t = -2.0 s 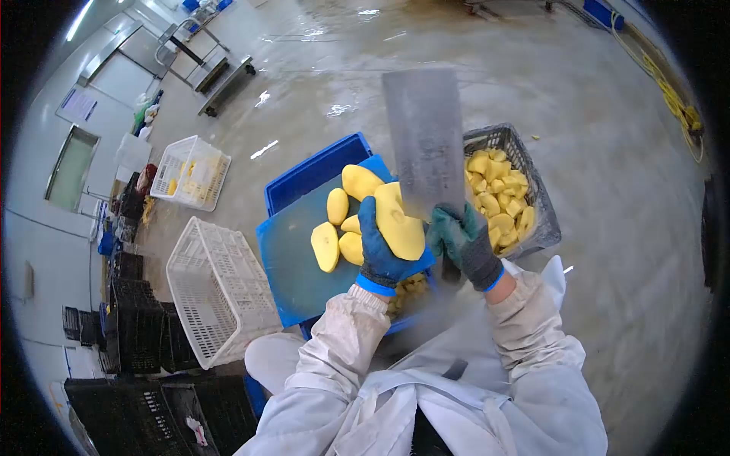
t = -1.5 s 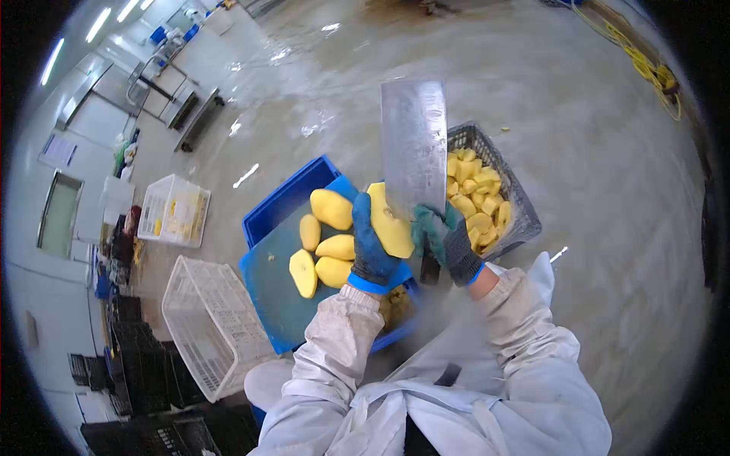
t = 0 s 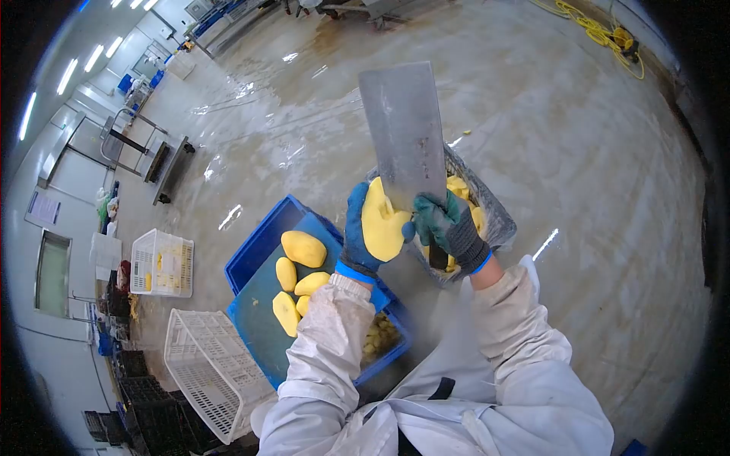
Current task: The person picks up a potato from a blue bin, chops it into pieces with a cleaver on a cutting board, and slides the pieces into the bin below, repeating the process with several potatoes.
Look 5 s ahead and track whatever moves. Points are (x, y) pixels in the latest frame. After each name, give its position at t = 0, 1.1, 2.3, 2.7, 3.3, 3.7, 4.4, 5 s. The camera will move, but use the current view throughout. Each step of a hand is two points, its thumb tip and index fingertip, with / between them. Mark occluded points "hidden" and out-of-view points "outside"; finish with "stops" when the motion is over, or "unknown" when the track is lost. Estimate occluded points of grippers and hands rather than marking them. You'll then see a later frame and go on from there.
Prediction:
steel cleaver: (405, 135) (446, 115) (342, 170) (348, 181) (418, 144) (420, 138) (425, 125) (382, 150)
peeled potato half: (382, 221) (388, 186) (268, 358) stops
peeled potato half: (285, 312) (285, 312) (297, 307) (277, 283) (368, 210) (385, 210) (389, 201) (396, 214)
left hand: (400, 201)/(408, 180) (360, 158)/(398, 148) (302, 306)/(277, 301) (259, 285)/(269, 266) (341, 199)/(362, 183) (360, 190)/(385, 180) (365, 178)/(390, 165) (380, 183)/(404, 177)
right hand: (421, 205)/(415, 204) (449, 181)/(442, 181) (364, 223)/(365, 226) (370, 231)/(368, 235) (417, 196)/(410, 201) (422, 195)/(416, 198) (431, 195)/(427, 192) (414, 211)/(415, 205)

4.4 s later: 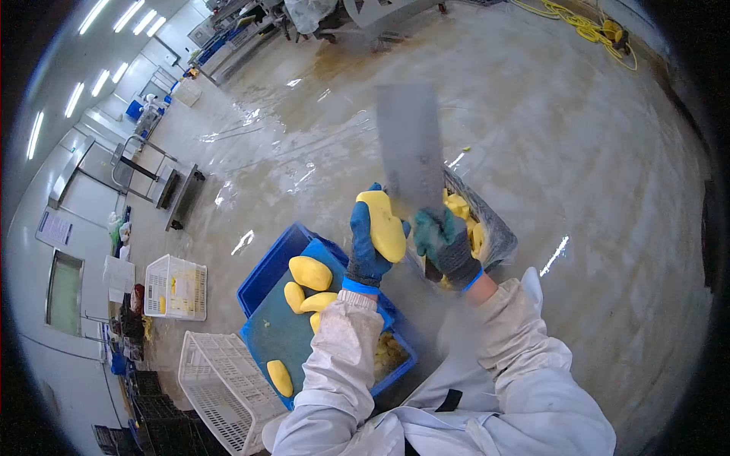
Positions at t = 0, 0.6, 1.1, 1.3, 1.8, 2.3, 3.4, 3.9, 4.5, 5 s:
steel cleaver: (411, 150) (372, 178) (404, 157) (445, 140) (346, 223) (288, 369) (286, 375) (278, 371) (310, 357) (308, 363)
peeled potato half: (383, 226) (392, 236) (379, 242) (366, 247) (275, 367) (277, 387) (272, 388) (270, 384) (289, 380) (284, 385)
left hand: (357, 205)/(382, 191) (372, 209)/(396, 202) (356, 215)/(395, 208) (340, 220)/(390, 209) (298, 355)/(272, 353) (298, 376)/(288, 369) (297, 376)/(288, 368) (300, 369)/(282, 366) (318, 379)/(292, 367) (314, 382)/(294, 370)
right hand: (420, 218)/(417, 215) (406, 233)/(407, 228) (431, 218)/(432, 214) (448, 204)/(444, 202) (376, 273)/(374, 273) (316, 394)/(322, 382) (310, 398)/(316, 387) (305, 397)/(303, 384) (341, 379)/(343, 367) (335, 384)/(343, 375)

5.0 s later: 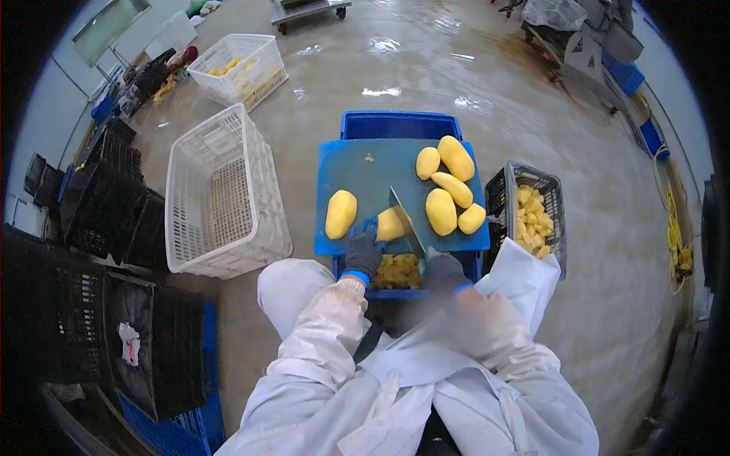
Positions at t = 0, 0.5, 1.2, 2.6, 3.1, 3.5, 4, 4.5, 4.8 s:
steel cleaver: (407, 223) (402, 228) (390, 238) (388, 258) (406, 249) (371, 182) (369, 176) (409, 225) (410, 245)
peeled potato half: (391, 223) (387, 226) (389, 223) (391, 224) (386, 226) (380, 236) (382, 241) (402, 239) hidden
left hand: (383, 245)/(374, 218) (378, 242)/(367, 225) (374, 243)/(365, 228) (376, 251)/(370, 242) (376, 237)/(368, 227) (366, 226)/(367, 221) (365, 228)/(364, 220) (390, 245)/(391, 229) (348, 217)/(346, 210)
right hand: (420, 262)/(429, 259) (418, 267)/(427, 263) (405, 277)/(416, 273) (401, 306)/(412, 300) (420, 297)/(426, 290) (386, 222)/(396, 218) (382, 209)/(385, 207) (436, 256)/(438, 246) (445, 276)/(446, 266)

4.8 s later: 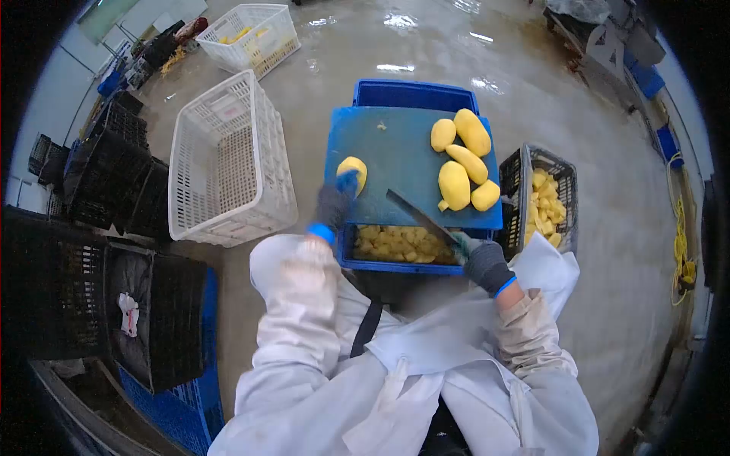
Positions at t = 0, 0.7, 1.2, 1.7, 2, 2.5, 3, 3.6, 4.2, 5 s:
steel cleaver: (421, 218) (413, 190) (403, 167) (388, 181) (394, 178) (440, 181) (411, 182) (395, 172) (384, 175) (376, 199)
peeled potato half: (351, 176) (392, 198) (393, 195) (394, 189) (392, 192) (402, 182) (387, 188) stops
left hand: (357, 184)/(355, 177) (386, 198)/(383, 178) (385, 198)/(380, 182) (382, 200)/(380, 190) (382, 200)/(380, 188) (403, 201)/(403, 166) (377, 206)/(366, 179) (373, 205)/(363, 180) (368, 205)/(358, 188) (357, 210)/(352, 195)
right hand: (455, 253)/(457, 242) (421, 233)/(431, 230) (408, 205)/(419, 202) (388, 224)/(400, 223) (396, 219)/(406, 216) (449, 227)/(453, 216) (425, 215)/(432, 210) (412, 211)/(421, 207) (402, 213)/(410, 209) (396, 240)/(408, 235)

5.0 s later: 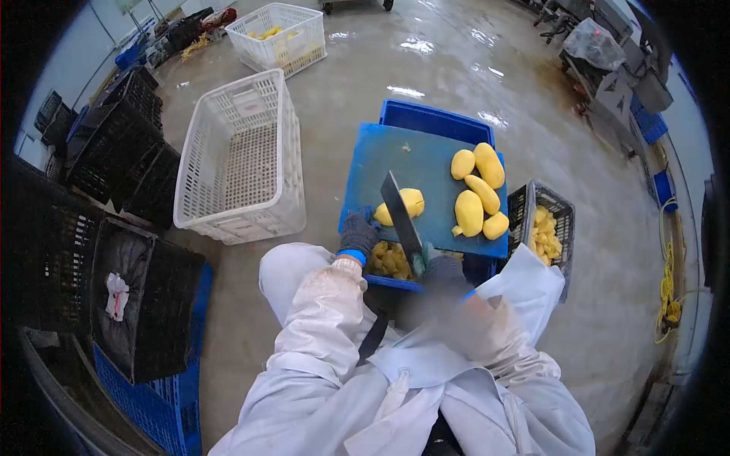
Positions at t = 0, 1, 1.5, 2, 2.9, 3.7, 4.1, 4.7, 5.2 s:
steel cleaver: (401, 217) (435, 228) (529, 224) (542, 222) (443, 217) (429, 194) (499, 216) (484, 223) (485, 227)
peeled potato half: (399, 207) (419, 232) hidden hidden hidden hidden hidden hidden hidden
peeled oval potato: (469, 212) (469, 212) (469, 212) (474, 205) (420, 217) (417, 210) (436, 205) (420, 204) (439, 211)
narrow peeled potato half: hidden hidden hidden hidden hidden hidden (387, 194) (376, 205) (376, 205)
left hand: (377, 225)/(372, 210) (418, 237)/(417, 214) (464, 241)/(458, 221) (490, 217)/(475, 181) (419, 217)/(407, 194) (426, 223)/(413, 197) (396, 204)/(380, 181) (425, 218)/(408, 190) (449, 208)/(428, 177)
right hand: (416, 258)/(426, 254) (457, 266)/(460, 258) (525, 261)/(519, 261) (534, 255)/(528, 255) (456, 264)/(463, 257) (439, 234)/(440, 232) (506, 246)/(501, 245) (487, 257)/(483, 256) (487, 261)/(482, 259)

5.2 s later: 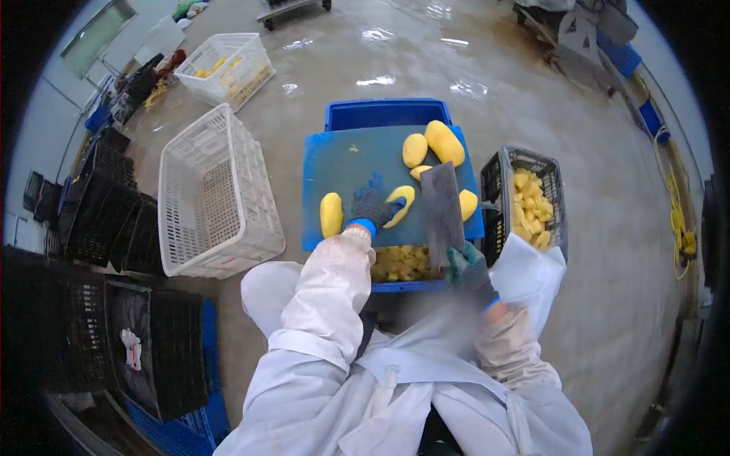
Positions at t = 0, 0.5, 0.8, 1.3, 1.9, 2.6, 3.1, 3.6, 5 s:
steel cleaver: (441, 214) (514, 189) (583, 184) (607, 186) (613, 199) (621, 184) (618, 181) (626, 193) (613, 164)
peeled oval potato: (398, 205) (429, 192) (492, 188) (551, 186) (562, 175) (554, 167) (577, 166) (566, 165) (563, 167)
left hand: (404, 201)/(377, 174) (423, 174)/(441, 172) (490, 165)/(514, 170) (560, 167)/(568, 168) (576, 160)/(575, 162) (568, 171)/(562, 155) (590, 162)/(583, 147) (583, 174)/(577, 156) (573, 179)/(580, 151)
right hand: (450, 250)/(447, 248) (506, 229)/(499, 226) (558, 224)/(552, 219) (582, 217)/(575, 214) (603, 207)/(598, 204) (600, 198)/(595, 198) (600, 194)/(593, 194) (610, 202)/(604, 200) (588, 190)/(582, 186)

